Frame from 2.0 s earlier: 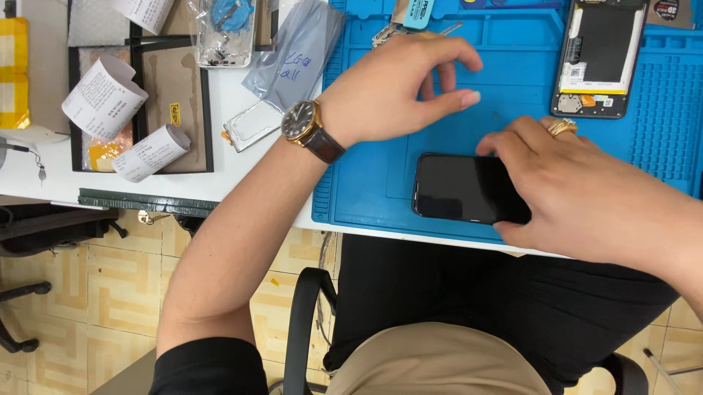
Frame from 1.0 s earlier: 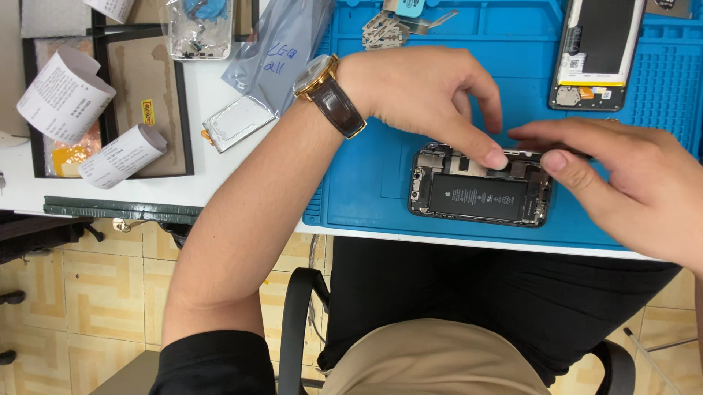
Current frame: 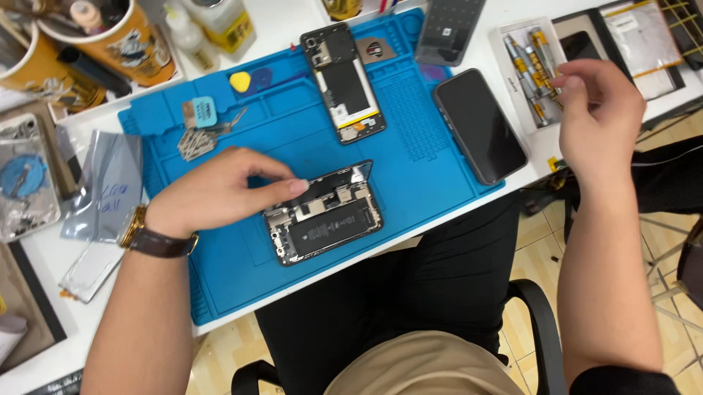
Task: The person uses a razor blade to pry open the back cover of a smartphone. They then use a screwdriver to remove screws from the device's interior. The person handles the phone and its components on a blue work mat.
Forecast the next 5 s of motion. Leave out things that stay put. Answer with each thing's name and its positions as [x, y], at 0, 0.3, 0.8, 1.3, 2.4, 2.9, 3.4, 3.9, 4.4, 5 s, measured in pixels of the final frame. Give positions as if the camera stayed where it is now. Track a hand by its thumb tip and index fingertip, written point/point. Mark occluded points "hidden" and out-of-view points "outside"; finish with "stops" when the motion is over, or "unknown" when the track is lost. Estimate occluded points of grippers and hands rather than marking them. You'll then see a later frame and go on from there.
black iPhone with portrait wallpaper: [323, 217] [321, 222] [323, 222] [326, 224] [340, 234] [347, 232] [347, 234] [346, 234] [340, 226] [343, 222]
silver and orange screwdriver: hidden hidden hidden [469, 181] [464, 187] [486, 193] [476, 192] [464, 190] [447, 168] [406, 156]
left hand: [308, 192]/[292, 219] [302, 196]/[303, 210] [304, 196]/[304, 209] [299, 193]/[305, 207] [317, 270]/[295, 205] [320, 269]/[302, 218] [316, 249]/[305, 230] [321, 267]/[295, 222] [319, 279]/[277, 223] [263, 306]/[247, 286]
right hand: [570, 89]/[555, 77] [539, 89]/[539, 85] [556, 75]/[558, 77] [454, 194]/[461, 183] [488, 178]/[481, 176] [514, 204]/[506, 213] unknown

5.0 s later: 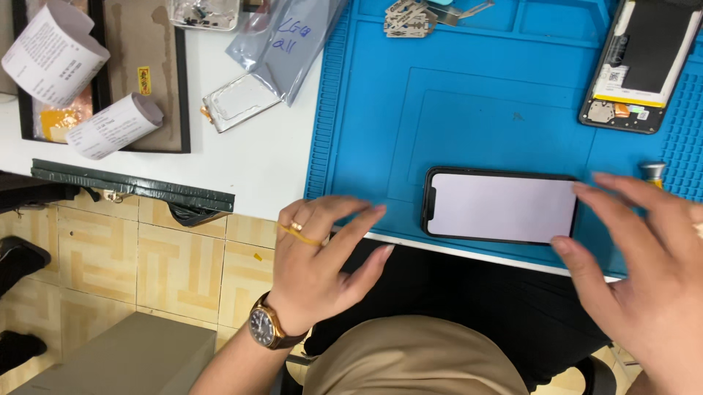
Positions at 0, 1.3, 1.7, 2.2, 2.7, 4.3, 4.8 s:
black iPhone with portrait wallpaper: [501, 206] [513, 204] [508, 204] [534, 196] [459, 194] [516, 213] [493, 232]
left hand: [386, 247]/[383, 217] [458, 278]/[429, 192] [461, 277]/[431, 192] [485, 288]/[481, 178] [404, 210]/[451, 170] [477, 173]/[528, 149] [470, 184]/[524, 149]
right hand: [563, 242]/[588, 192] [501, 246]/[517, 164] [498, 249]/[507, 163] [522, 252]/[544, 160] [516, 273]/[571, 179] unknown

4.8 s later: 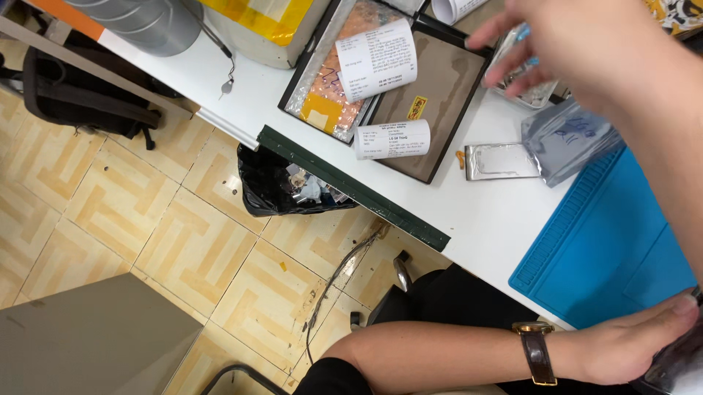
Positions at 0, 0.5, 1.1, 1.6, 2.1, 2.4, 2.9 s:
black iPhone with portrait wallpaper: [681, 357] [698, 352] outside outside outside outside outside
curled white paper receipt: [456, 9] [646, 89] outside outside outside outside outside
left hand: [688, 307]/outside [681, 309]/[696, 309] [685, 311]/outside [675, 293]/outside [678, 303]/outside [680, 308]/outside [691, 315]/outside

